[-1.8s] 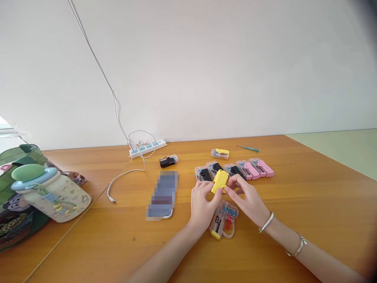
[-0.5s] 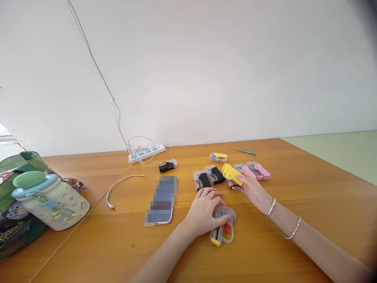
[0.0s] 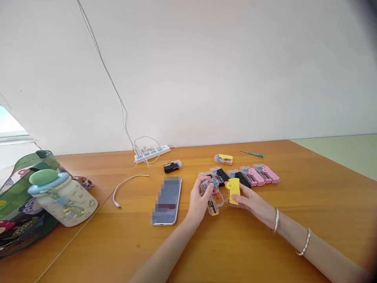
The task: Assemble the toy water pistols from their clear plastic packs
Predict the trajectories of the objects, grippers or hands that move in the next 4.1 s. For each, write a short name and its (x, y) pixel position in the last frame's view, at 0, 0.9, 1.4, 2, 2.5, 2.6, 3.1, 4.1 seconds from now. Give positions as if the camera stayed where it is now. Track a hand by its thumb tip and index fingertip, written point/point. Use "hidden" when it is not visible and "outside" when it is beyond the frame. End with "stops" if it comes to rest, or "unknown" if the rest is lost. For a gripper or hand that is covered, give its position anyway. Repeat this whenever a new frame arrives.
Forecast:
yellow water pistol grip: (234, 190) (228, 208) (230, 213) (229, 207) (230, 204) (230, 204) (229, 201) (232, 199)
clear water pistol body: (213, 196) (214, 202) (216, 205) (214, 203) (216, 204) (216, 206) (217, 205) (220, 202)
left hand: (213, 183)/(211, 180) (219, 188)/(217, 190) (220, 190)/(220, 192) (216, 187)/(216, 189) (218, 189)/(218, 193) (219, 190)/(219, 194) (216, 188)/(218, 192) (226, 200)/(220, 187)
right hand: (231, 193)/(225, 185) (226, 209)/(218, 208) (225, 209)/(215, 199) (225, 215)/(219, 196) (233, 206)/(227, 197) (233, 206)/(229, 198) (231, 205)/(229, 198) (233, 202)/(229, 198)

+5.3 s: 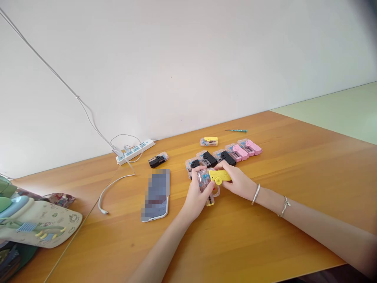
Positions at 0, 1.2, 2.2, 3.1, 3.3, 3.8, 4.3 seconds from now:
yellow water pistol grip: (220, 176) (214, 182) (216, 181) (215, 182) (218, 174) (230, 131) (221, 134)
clear water pistol body: (207, 184) (202, 182) (204, 183) (208, 182) (210, 175) (225, 133) (218, 138)
left hand: (215, 181)/(206, 170) (204, 174)/(204, 170) (202, 175)/(202, 172) (204, 176)/(203, 169) (203, 175)/(203, 167) (211, 186)/(222, 188) (214, 192)/(226, 191)
right hand: (222, 180)/(216, 173) (213, 185)/(212, 186) (213, 181)/(212, 173) (211, 185)/(209, 170) (214, 178)/(211, 162) (225, 130)/(227, 125) (218, 131)/(217, 129)

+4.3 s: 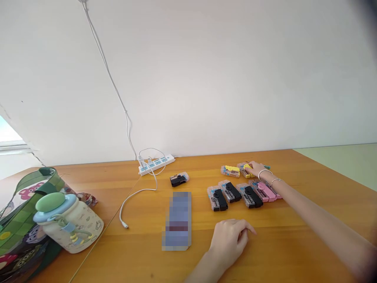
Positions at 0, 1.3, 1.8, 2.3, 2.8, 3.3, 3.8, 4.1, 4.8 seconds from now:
yellow water pistol grip: (233, 169) (241, 217) (244, 216) (246, 208) (252, 206) (258, 198) (249, 212) (248, 219) (239, 209)
clear water pistol body: (229, 172) (233, 219) (237, 217) (240, 227) (249, 224) (240, 220) (250, 258) stops
left hand: (242, 232)/(255, 234) (234, 212)/(233, 205) (235, 208)/(234, 203) (240, 213)/(240, 208) (245, 216)/(242, 208) (237, 211)/(238, 209) (243, 228)/(245, 228) (245, 223)/(243, 223) (243, 220)/(243, 231)
right hand: (244, 163)/(242, 160) (246, 229)/(241, 213) (254, 221)/(248, 208) (258, 216)/(249, 201) (260, 210)/(253, 204) (264, 204)/(260, 197) (262, 215)/(252, 206) (259, 222)/(253, 211) (251, 222)/(247, 215)

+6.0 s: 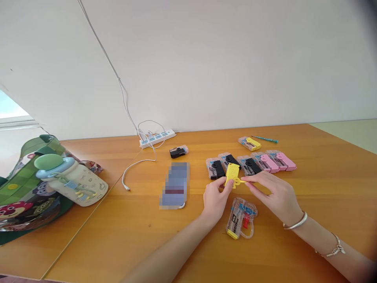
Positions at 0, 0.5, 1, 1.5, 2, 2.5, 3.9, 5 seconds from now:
yellow water pistol grip: (233, 175) (235, 175) (237, 177) (236, 176) (237, 182) (238, 192) (237, 188) (259, 180)
left hand: (232, 179)/(234, 190) (235, 181)/(236, 190) (240, 186)/(240, 191) (237, 186)/(239, 188) (235, 181)/(243, 178) (238, 187)/(234, 198) (241, 184)/(241, 191) (249, 197)/(245, 186)
right hand: (249, 183)/(243, 181) (245, 186)/(241, 187) (246, 182)/(244, 184) (244, 183)/(242, 184) (248, 182)/(243, 182) (247, 189)/(245, 187) (246, 185)/(244, 182) (260, 169)/(253, 172)

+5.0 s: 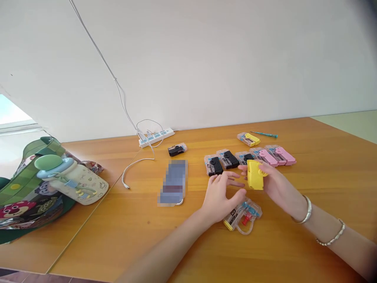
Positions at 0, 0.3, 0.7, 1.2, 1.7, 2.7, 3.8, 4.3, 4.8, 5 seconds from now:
yellow water pistol grip: (255, 175) (269, 169) (261, 174) (248, 177) (248, 190) (253, 207) (254, 210) (253, 209) (237, 185) (236, 186)
clear water pistol body: (242, 215) (243, 217) (237, 199) (227, 186) (229, 186) (236, 198) (239, 201) (239, 203) (226, 188) (226, 188)
left hand: (245, 192)/(241, 181) (254, 214)/(251, 203) (243, 191)/(239, 180) (230, 173)/(227, 169) (227, 171)/(227, 170) (237, 184)/(238, 183) (239, 186)/(239, 185) (237, 185)/(238, 184) (219, 171)/(222, 172) (217, 171)/(222, 172)
right hand: (256, 164)/(249, 167) (267, 158)/(263, 161) (258, 164)/(253, 168) (254, 165)/(239, 161) (242, 176)/(236, 184) (239, 183)/(233, 186) (240, 182)/(236, 187) (239, 181)/(235, 184) (241, 181)/(236, 175) (238, 188)/(233, 173)

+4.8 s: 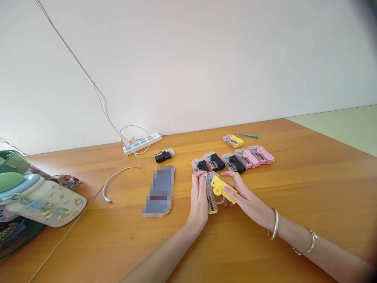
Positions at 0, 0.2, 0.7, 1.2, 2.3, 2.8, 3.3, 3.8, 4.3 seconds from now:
yellow water pistol grip: (223, 189) (222, 190) (220, 198) (226, 202) (227, 144) (223, 143) (218, 142) stops
clear water pistol body: (211, 193) (211, 193) (211, 189) (215, 192) (220, 143) (217, 143) (212, 144) stops
left hand: (204, 176)/(208, 176) (202, 176)/(208, 176) (204, 181)/(206, 175) (215, 182)/(213, 175) (225, 196)/(236, 200) (226, 204)/(239, 205) (228, 199)/(239, 205) (229, 205)/(241, 215) (235, 211)/(245, 211)
right hand: (225, 184)/(221, 178) (222, 192)/(218, 177) (218, 205)/(219, 176) (219, 208)/(216, 176) (218, 145)/(220, 135) unknown

